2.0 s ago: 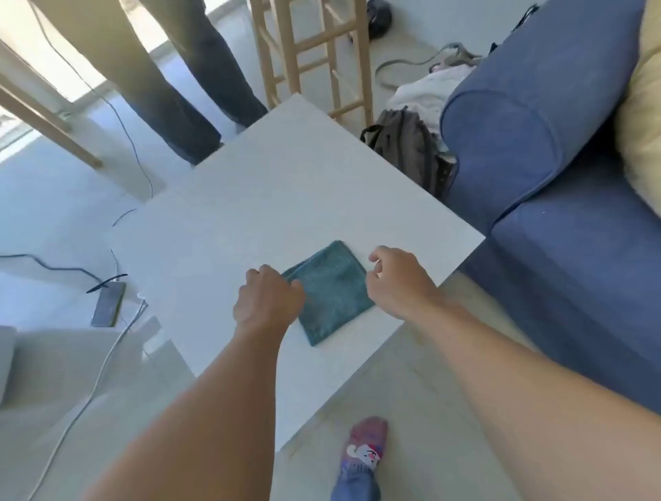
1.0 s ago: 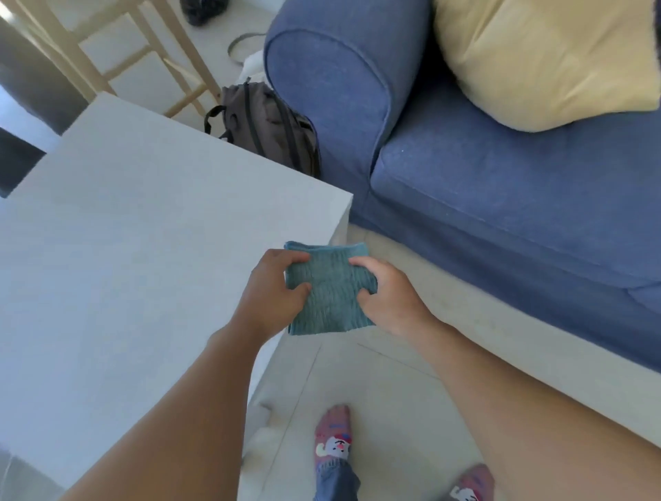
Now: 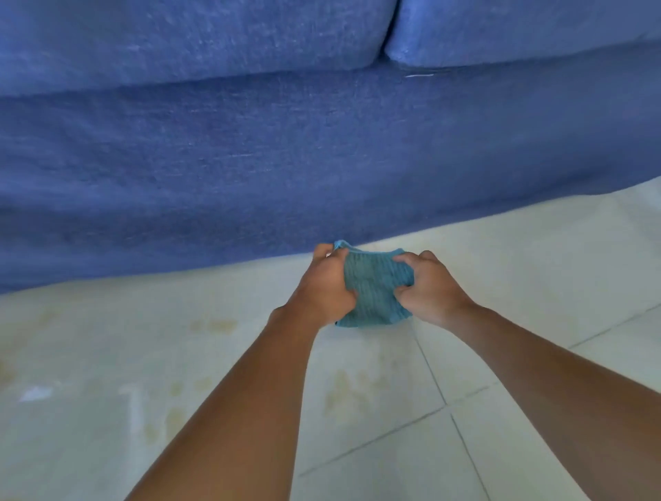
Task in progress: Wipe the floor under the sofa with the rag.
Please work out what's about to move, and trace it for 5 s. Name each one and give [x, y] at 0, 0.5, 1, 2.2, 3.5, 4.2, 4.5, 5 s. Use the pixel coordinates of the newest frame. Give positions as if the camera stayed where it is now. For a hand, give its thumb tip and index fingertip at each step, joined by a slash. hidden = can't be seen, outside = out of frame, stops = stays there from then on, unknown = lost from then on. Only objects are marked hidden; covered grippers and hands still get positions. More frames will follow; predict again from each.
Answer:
folded teal rag: [373, 286] [393, 285] [418, 334] [387, 367] [343, 388] [316, 354] [328, 328] [362, 330]
left hand: [350, 292]/[352, 258] [312, 285]/[309, 252] [306, 286]/[312, 250] [270, 344]/[272, 285] [256, 399]/[279, 292] [237, 399]/[255, 284] [237, 398]/[249, 283] [235, 397]/[249, 283]
right hand: [402, 286]/[394, 256] [366, 285]/[372, 250] [391, 343]/[392, 302] [368, 379]/[368, 327] [310, 383]/[336, 341] [286, 360]/[299, 313] [299, 332]/[312, 290] [336, 333]/[350, 292]

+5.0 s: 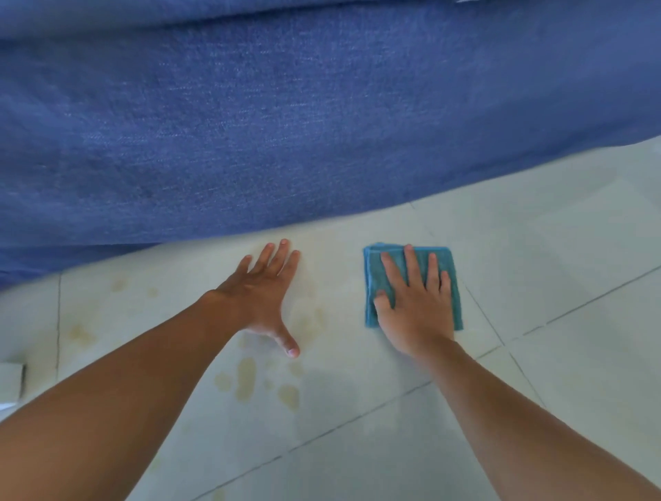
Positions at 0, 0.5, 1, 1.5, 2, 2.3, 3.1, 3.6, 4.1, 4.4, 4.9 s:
folded teal rag: [411, 287] [385, 335] [422, 333] [352, 388] [389, 357] [368, 396] outside [260, 473] outside [259, 449] [349, 439]
left hand: [295, 357]/[295, 248] [296, 359]/[291, 250] [268, 369]/[284, 258] [225, 400]/[261, 281] [225, 401]/[242, 281] [223, 402]/[244, 284] [172, 422]/[219, 317] [159, 384]/[192, 324] [168, 385]/[191, 327] [170, 385]/[192, 326] [169, 386]/[183, 320]
right hand: [385, 291]/[394, 252] [353, 338]/[365, 294] [390, 337]/[400, 294] [315, 405]/[324, 349] [353, 362]/[372, 319] [337, 410]/[342, 354] outside/[245, 474] outside/[221, 444] outside [224, 480]/[233, 413] [315, 464]/[317, 398]

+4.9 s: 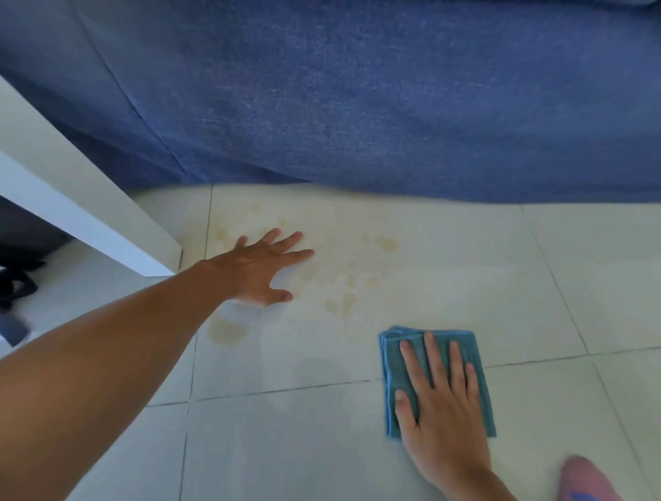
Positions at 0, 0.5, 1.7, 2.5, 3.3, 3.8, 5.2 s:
folded teal rag: [436, 382] [441, 309] [434, 293] [435, 287] [382, 289] [362, 344] [297, 331]
left hand: [291, 295]/[311, 247] [299, 306]/[305, 244] [295, 303]/[302, 234] [292, 305]/[301, 233] [263, 337]/[266, 252] [253, 335]/[263, 250] [219, 382]/[185, 282]
right hand: [402, 393]/[411, 343] [407, 299]/[427, 270] [403, 300]/[408, 263] [403, 282]/[419, 256] [343, 291]/[357, 259] [325, 363]/[329, 319] [266, 351]/[268, 305]

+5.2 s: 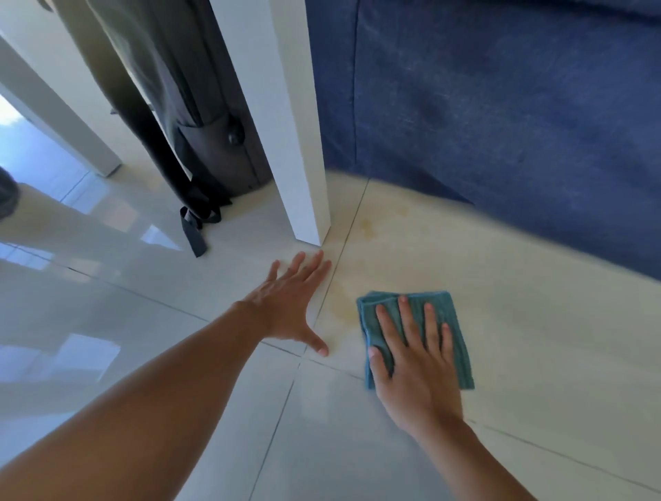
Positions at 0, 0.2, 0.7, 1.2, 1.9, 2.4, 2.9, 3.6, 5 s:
folded teal rag: [414, 340] [439, 311] [392, 350] [404, 311] [401, 344] [434, 301] [456, 298] [462, 262] [394, 247]
left hand: [331, 353]/[328, 256] [330, 354]/[323, 256] [325, 357]/[316, 257] [316, 356]/[303, 255] [321, 319]/[313, 259] [371, 294]/[370, 253] [372, 296]/[357, 252] [369, 291]/[355, 251] [351, 302]/[328, 261]
right hand: [380, 345]/[392, 304] [401, 304]/[419, 273] [359, 366]/[362, 319] [373, 316]/[379, 279] [367, 360]/[371, 319] [398, 297]/[412, 263] [422, 308]/[427, 271] [432, 270]/[436, 240] [367, 256]/[369, 222]

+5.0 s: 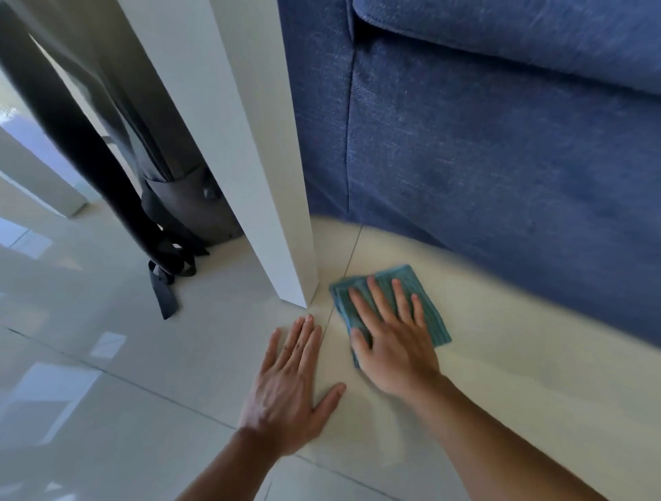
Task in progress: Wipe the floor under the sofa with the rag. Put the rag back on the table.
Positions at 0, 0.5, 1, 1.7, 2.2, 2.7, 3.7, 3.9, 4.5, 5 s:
folded teal rag: [389, 313] [430, 354] outside [444, 397] [568, 431] [516, 420] [561, 388] [534, 416] [515, 431] [529, 436]
left hand: [341, 381]/[315, 328] [342, 384]/[318, 325] [323, 370]/[315, 327] [346, 369]/[337, 321] [402, 375]/[396, 325] [491, 378]/[480, 352] [515, 392]/[527, 388] [490, 422]/[497, 395] [465, 399]/[461, 360] [498, 402]/[508, 373]
right hand: [359, 323]/[361, 282] [393, 366]/[398, 321] outside/[404, 500] [399, 395]/[420, 350] [521, 404]/[552, 373] [572, 421]/[602, 399] [615, 440]/[608, 428] [599, 437]/[583, 422] [514, 401]/[515, 367] [569, 435]/[582, 438]

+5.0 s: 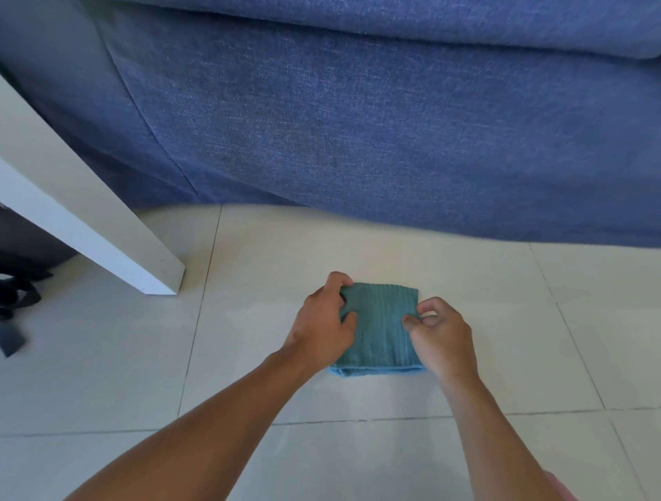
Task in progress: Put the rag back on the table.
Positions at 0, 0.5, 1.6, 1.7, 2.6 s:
folded teal rag: [378, 329] [368, 339] outside outside hidden
left hand: [350, 311]/[352, 286] [347, 334]/[356, 318] outside unknown
right hand: [407, 317]/[413, 315] [383, 343]/[377, 326] outside outside unknown

